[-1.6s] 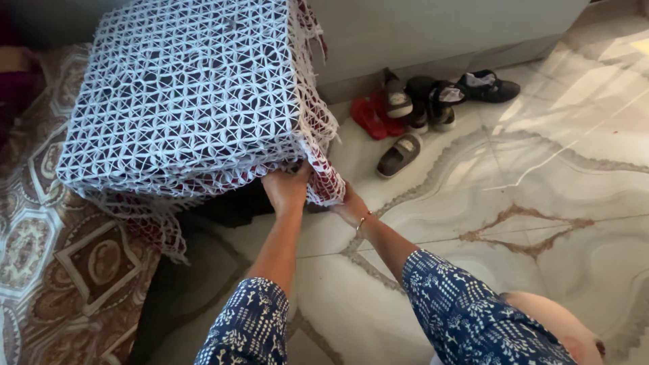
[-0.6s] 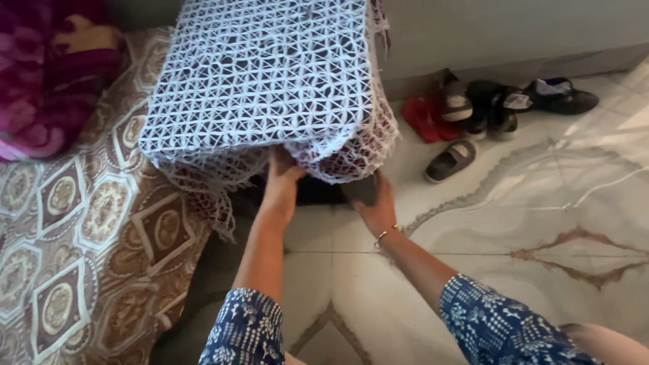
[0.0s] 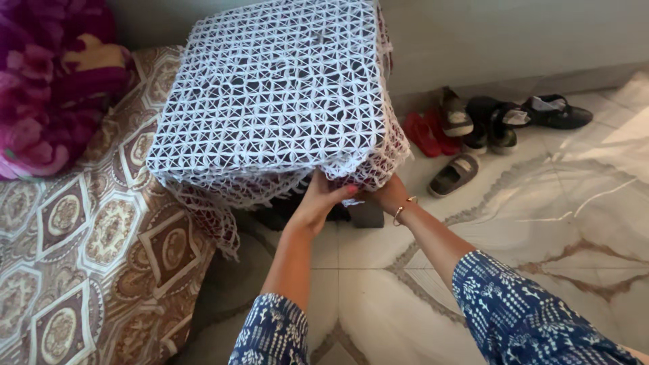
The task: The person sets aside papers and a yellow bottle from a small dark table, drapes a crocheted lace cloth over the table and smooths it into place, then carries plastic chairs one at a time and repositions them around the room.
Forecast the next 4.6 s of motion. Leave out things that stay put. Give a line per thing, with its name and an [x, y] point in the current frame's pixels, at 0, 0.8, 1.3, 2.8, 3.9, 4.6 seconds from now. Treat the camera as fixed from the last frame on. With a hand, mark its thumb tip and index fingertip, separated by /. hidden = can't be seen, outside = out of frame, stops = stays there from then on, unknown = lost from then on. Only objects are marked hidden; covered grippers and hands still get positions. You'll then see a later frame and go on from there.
left hand: [352, 190]/[334, 155] [244, 187]/[225, 185] [255, 178]/[231, 180] [250, 173]/[187, 180] [251, 174]/[190, 181] [323, 147]/[297, 117]
right hand: [353, 197]/[358, 168] [368, 200]/[370, 184] [374, 197]/[377, 170] [331, 159]/[378, 135] [352, 156]/[397, 109] [390, 151]/[395, 131]

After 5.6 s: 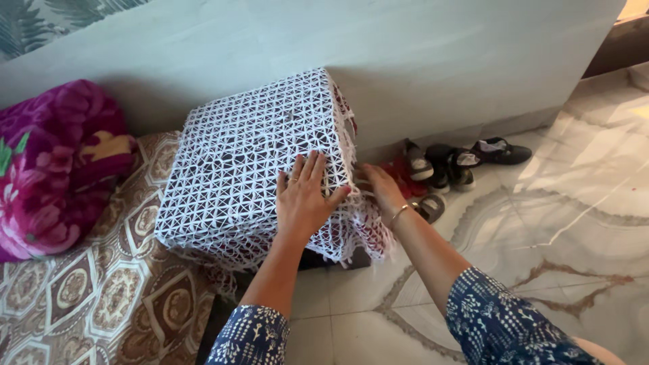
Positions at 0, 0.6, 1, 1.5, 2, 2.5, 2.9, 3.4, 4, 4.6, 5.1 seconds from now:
left hand: [349, 188]/[319, 154] [356, 192]/[317, 151] [354, 188]/[318, 151] [351, 190]/[320, 153] [351, 188]/[322, 149] [335, 199]/[324, 169] [188, 212]/[173, 207] [182, 205]/[158, 200] [208, 196]/[165, 195] [320, 171]/[298, 146] [315, 173]/[295, 153]
right hand: [368, 169]/[360, 167] [358, 144]/[355, 139] [332, 125]/[342, 126] [296, 113]/[297, 89] [304, 106]/[315, 74] [297, 171]/[291, 150] [293, 186]/[297, 164] [295, 189]/[295, 167] [299, 182]/[294, 161] [375, 226]/[385, 195] [343, 243]/[342, 213]

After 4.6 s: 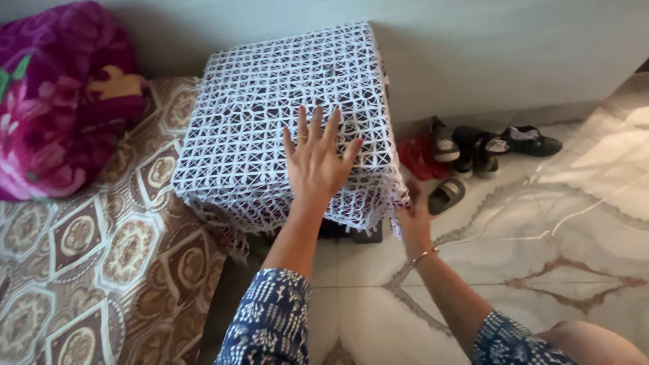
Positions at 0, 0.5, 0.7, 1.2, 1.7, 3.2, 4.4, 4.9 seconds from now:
left hand: [358, 139]/[334, 109] [352, 141]/[330, 116] [350, 141]/[332, 117] [356, 146]/[333, 113] [388, 177]/[364, 124] [355, 181]/[353, 138] [287, 176]/[282, 152] [303, 184]/[282, 150]
right hand: [397, 205]/[412, 174] [359, 219]/[361, 188] [365, 221]/[363, 193] [348, 217]/[362, 182] [350, 206]/[359, 172] [363, 218]/[374, 193] [331, 160]/[307, 135] [326, 174]/[306, 140]

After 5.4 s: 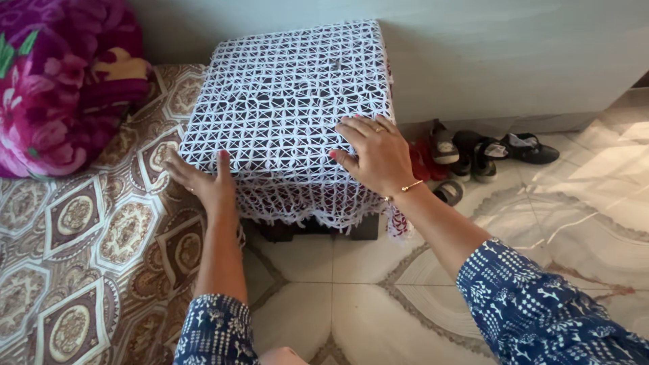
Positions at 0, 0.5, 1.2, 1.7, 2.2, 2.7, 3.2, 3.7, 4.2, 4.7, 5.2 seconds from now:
white crocheted lace cloth: [292, 109] [290, 108] [287, 110] [304, 123] [304, 123] [304, 123] [304, 123] [304, 123] [304, 123] [304, 123] hidden
left hand: [224, 147]/[162, 147] [220, 153]/[170, 148] [330, 173]/[295, 134] [331, 188]/[301, 146] [309, 171]/[276, 120] [310, 143]/[246, 56] [381, 118]/outside unknown
right hand: [331, 154]/[338, 128] [335, 148]/[340, 127] [338, 150]/[339, 128] [338, 165]/[340, 138] [343, 161]/[349, 128] [362, 119]/[369, 57] [547, 140]/outside unknown

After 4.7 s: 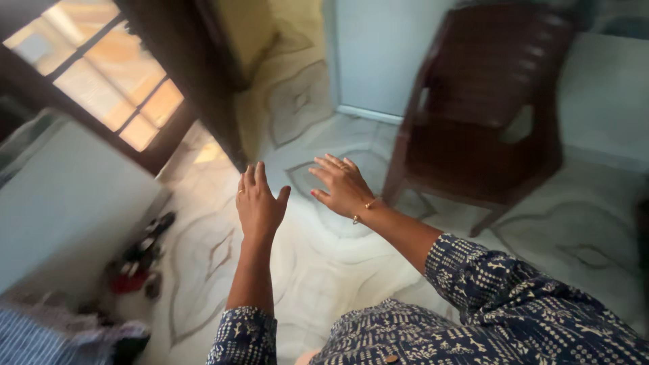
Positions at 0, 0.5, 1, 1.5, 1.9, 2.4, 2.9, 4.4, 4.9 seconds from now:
brown plastic armchair: [477, 124] [477, 124] [477, 124] [458, 128] [449, 144] [446, 155] [418, 136] [285, 65] [277, 49]
left hand: [287, 189]/[259, 162] [405, 143]/[391, 110] [421, 107]/[414, 87] [430, 120]/[417, 106] [407, 140]/[387, 127] [393, 142]/[383, 144] [355, 135]/[346, 150] [206, 92]/[210, 122] [203, 69]/[207, 91]
right hand: [314, 194]/[313, 170] [436, 155]/[445, 136] [475, 120]/[488, 108] [515, 113]/[526, 104] [525, 140]/[536, 134] [539, 165]/[542, 174] [529, 118]/[522, 130] [361, 8]/[359, 25] outside/[333, 10]

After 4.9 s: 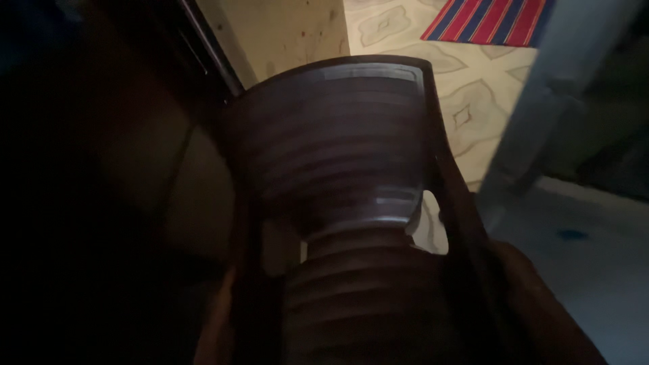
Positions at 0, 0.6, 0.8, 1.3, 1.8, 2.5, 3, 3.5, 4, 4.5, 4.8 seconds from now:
brown plastic armchair: [353, 233] [351, 170] [356, 155] [391, 116] [421, 75] [442, 18] outside outside outside outside outside
left hand: [236, 280]/[241, 298] [251, 195]/[263, 206] [260, 161]/[272, 172] [306, 103]/[311, 118] [341, 74]/[342, 87] [362, 42]/[364, 56] [355, 25]/[356, 44] [352, 8]/[354, 24] outside/[341, 13] [329, 13]/[329, 31] [343, 23]/[345, 40]
right hand: [481, 234]/[467, 242] [456, 192]/[448, 198] [458, 180]/[453, 186] [494, 160]/[500, 161] [515, 105]/[514, 116] [526, 16]/[522, 28] outside/[505, 5] outside outside outside outside

